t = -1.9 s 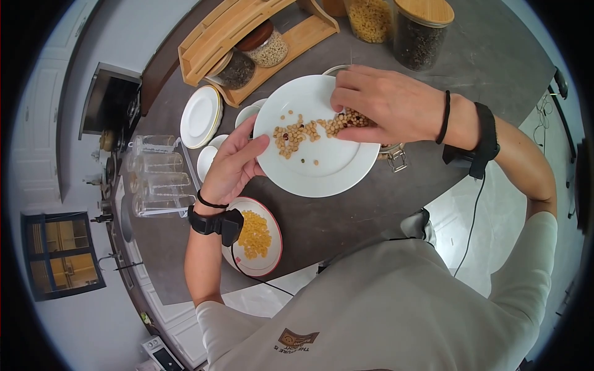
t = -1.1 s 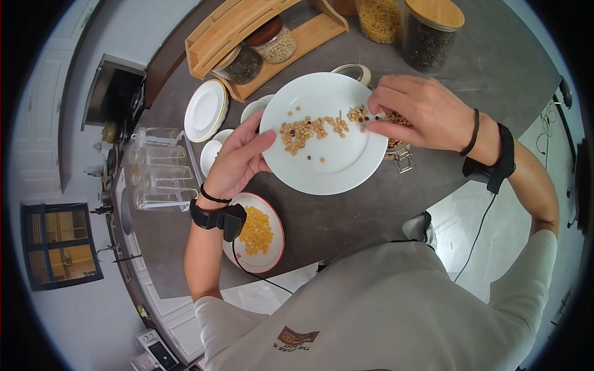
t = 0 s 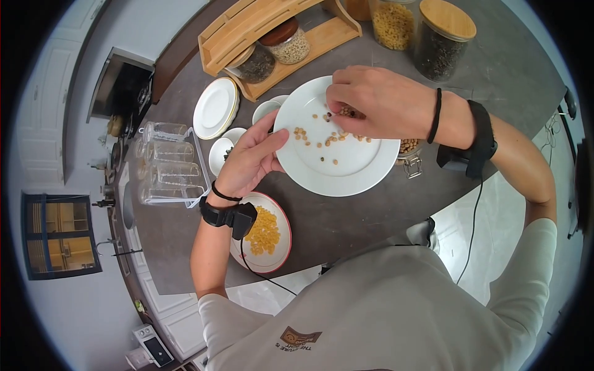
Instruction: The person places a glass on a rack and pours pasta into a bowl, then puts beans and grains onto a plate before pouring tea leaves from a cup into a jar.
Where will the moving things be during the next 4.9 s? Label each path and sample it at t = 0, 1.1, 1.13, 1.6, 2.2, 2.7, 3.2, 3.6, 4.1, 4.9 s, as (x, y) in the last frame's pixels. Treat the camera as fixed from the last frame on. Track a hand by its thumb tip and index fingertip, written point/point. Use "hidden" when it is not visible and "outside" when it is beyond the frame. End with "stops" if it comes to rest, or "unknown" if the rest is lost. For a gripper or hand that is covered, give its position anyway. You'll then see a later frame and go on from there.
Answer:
loose mixed beans: (346, 119) (375, 129) (375, 129) (372, 124) (373, 124) (370, 124) (352, 127) (301, 132) (357, 125) (373, 125)
right hand: (343, 118)/(350, 108) (383, 142)/(371, 95) (381, 145)/(368, 95) (374, 134)/(376, 109) (392, 134)/(395, 115) (383, 127)/(386, 113) (380, 133)/(381, 113) (310, 151)/(304, 130) (350, 130)/(351, 123) (388, 127)/(390, 120)

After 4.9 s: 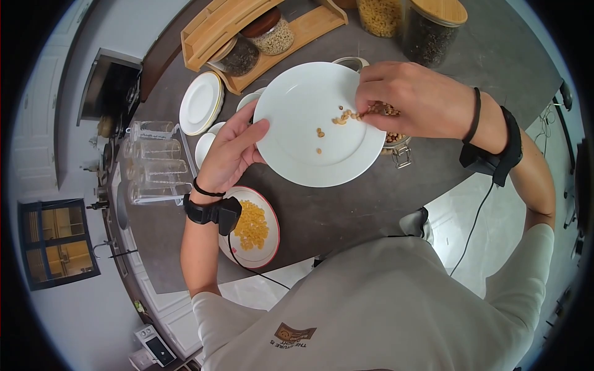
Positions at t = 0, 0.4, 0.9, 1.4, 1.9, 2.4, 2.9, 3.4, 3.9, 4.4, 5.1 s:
white round plate: (319, 124) (321, 124) (318, 125) (318, 125) (318, 124) (318, 125) (317, 125) (216, 139) (189, 107) (193, 105) (195, 103)
loose mixed beans: (357, 114) (350, 116) (358, 115) (366, 114) (399, 114) (383, 115) stops
left hand: (263, 118)/(274, 98) (263, 118)/(274, 98) (263, 117)/(274, 97) (263, 119)/(273, 97) (262, 119)/(273, 98) (261, 121)/(270, 99) (259, 123)/(269, 100) (174, 160)/(182, 140) (169, 130)/(176, 125) (175, 125)/(183, 123) (173, 120)/(181, 118)
right hand: (374, 115)/(376, 108) (386, 113)/(391, 107) (326, 152)/(321, 139) (360, 118)/(366, 112) (394, 116)/(398, 110) (378, 107)/(370, 101) (387, 109)/(395, 101) (387, 64)/(383, 63) (392, 61)/(386, 62) (389, 65)/(384, 68) (388, 68)/(382, 69)

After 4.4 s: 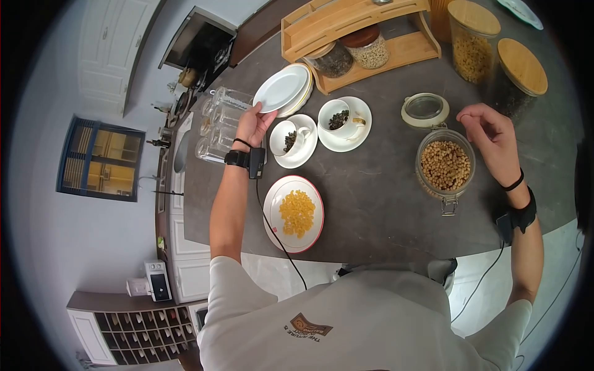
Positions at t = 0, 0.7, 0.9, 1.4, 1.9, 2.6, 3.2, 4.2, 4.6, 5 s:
clip-top glass jar of beans: (445, 164) (445, 164) (445, 164) (445, 164) (445, 164) (442, 165) (452, 156) (468, 161) stops
left hand: (259, 103)/(267, 102) (259, 98)/(267, 98) (258, 97)/(266, 98) (258, 99)/(266, 101) (285, 105)/(295, 89) (424, 94)/(418, 104) (418, 89)/(410, 66) (461, 193)/(501, 139) (461, 194)/(496, 145) (466, 193)/(492, 141)

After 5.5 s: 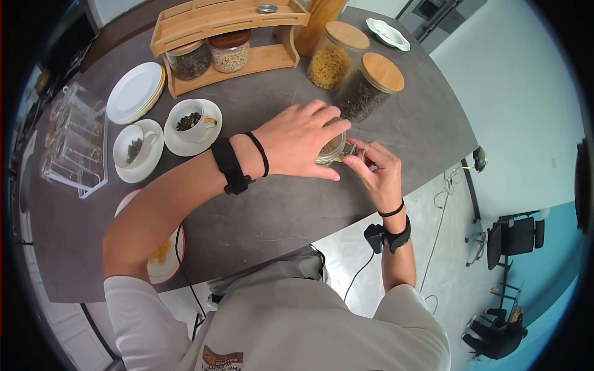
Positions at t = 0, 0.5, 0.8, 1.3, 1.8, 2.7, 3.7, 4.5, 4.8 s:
left hand: (332, 173)/(344, 125) (331, 169)/(341, 124) (331, 169)/(341, 124) (332, 167)/(341, 124) (331, 169)/(340, 125) (331, 166)/(339, 124) (337, 165)/(345, 125) (333, 175)/(363, 117) (327, 170)/(352, 118)
right hand: (344, 158)/(351, 141) (344, 159)/(352, 144) (345, 160)/(352, 146) (345, 162)/(353, 150) (344, 163)/(350, 149) (364, 149)/(348, 131) (359, 113)/(329, 104) (352, 127)/(335, 106) (332, 154)/(341, 112)

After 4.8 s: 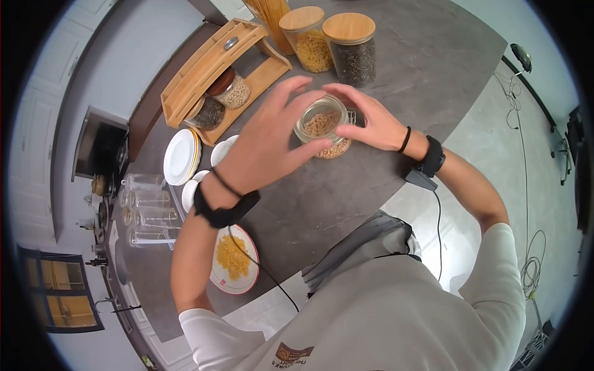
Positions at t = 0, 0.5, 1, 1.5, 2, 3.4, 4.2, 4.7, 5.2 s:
clip-top glass jar of beans: (324, 127) (310, 127) (288, 119) (296, 117) (299, 119) (265, 81) (254, 70) stops
left hand: (324, 148)/(318, 93) (188, 260)/(190, 230) (158, 253)/(177, 229) (161, 246)/(182, 226) (166, 239)/(184, 225) (169, 236)/(184, 224) (169, 235)/(185, 224) (170, 235)/(186, 223) (172, 237)/(189, 221)
right hand: (335, 130)/(326, 88) (315, 143)/(304, 95) (297, 132)/(301, 75) (325, 130)/(324, 105) (322, 127)/(332, 137) (279, 59)/(288, 85) (260, 50)/(272, 70) (259, 58)/(281, 70) (281, 114)/(292, 119)

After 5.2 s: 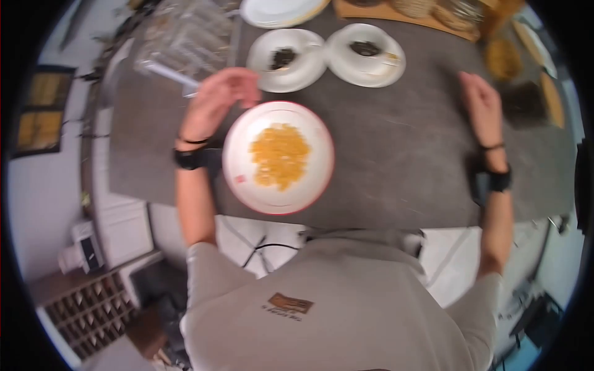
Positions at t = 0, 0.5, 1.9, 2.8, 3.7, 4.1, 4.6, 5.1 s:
short pasta jar with wooden lid: (510, 54) (510, 54) (509, 50) (457, 98) (473, 137) (475, 149) (475, 148) (441, 158)
left hand: (223, 85)/(257, 77) (232, 85)/(261, 79) (221, 74)/(250, 74) (226, 75)/(251, 74) (454, 175)/(501, 87) (466, 176)/(509, 116) (472, 176)/(500, 106) (459, 192)/(491, 113)
right hand: (463, 76)/(462, 88) (460, 77)/(471, 99) (512, 29)/(526, 23) (473, 94)/(489, 39) (436, 179)/(469, 81) (441, 181)/(474, 94) (435, 178)/(456, 86) (427, 163)/(446, 93)

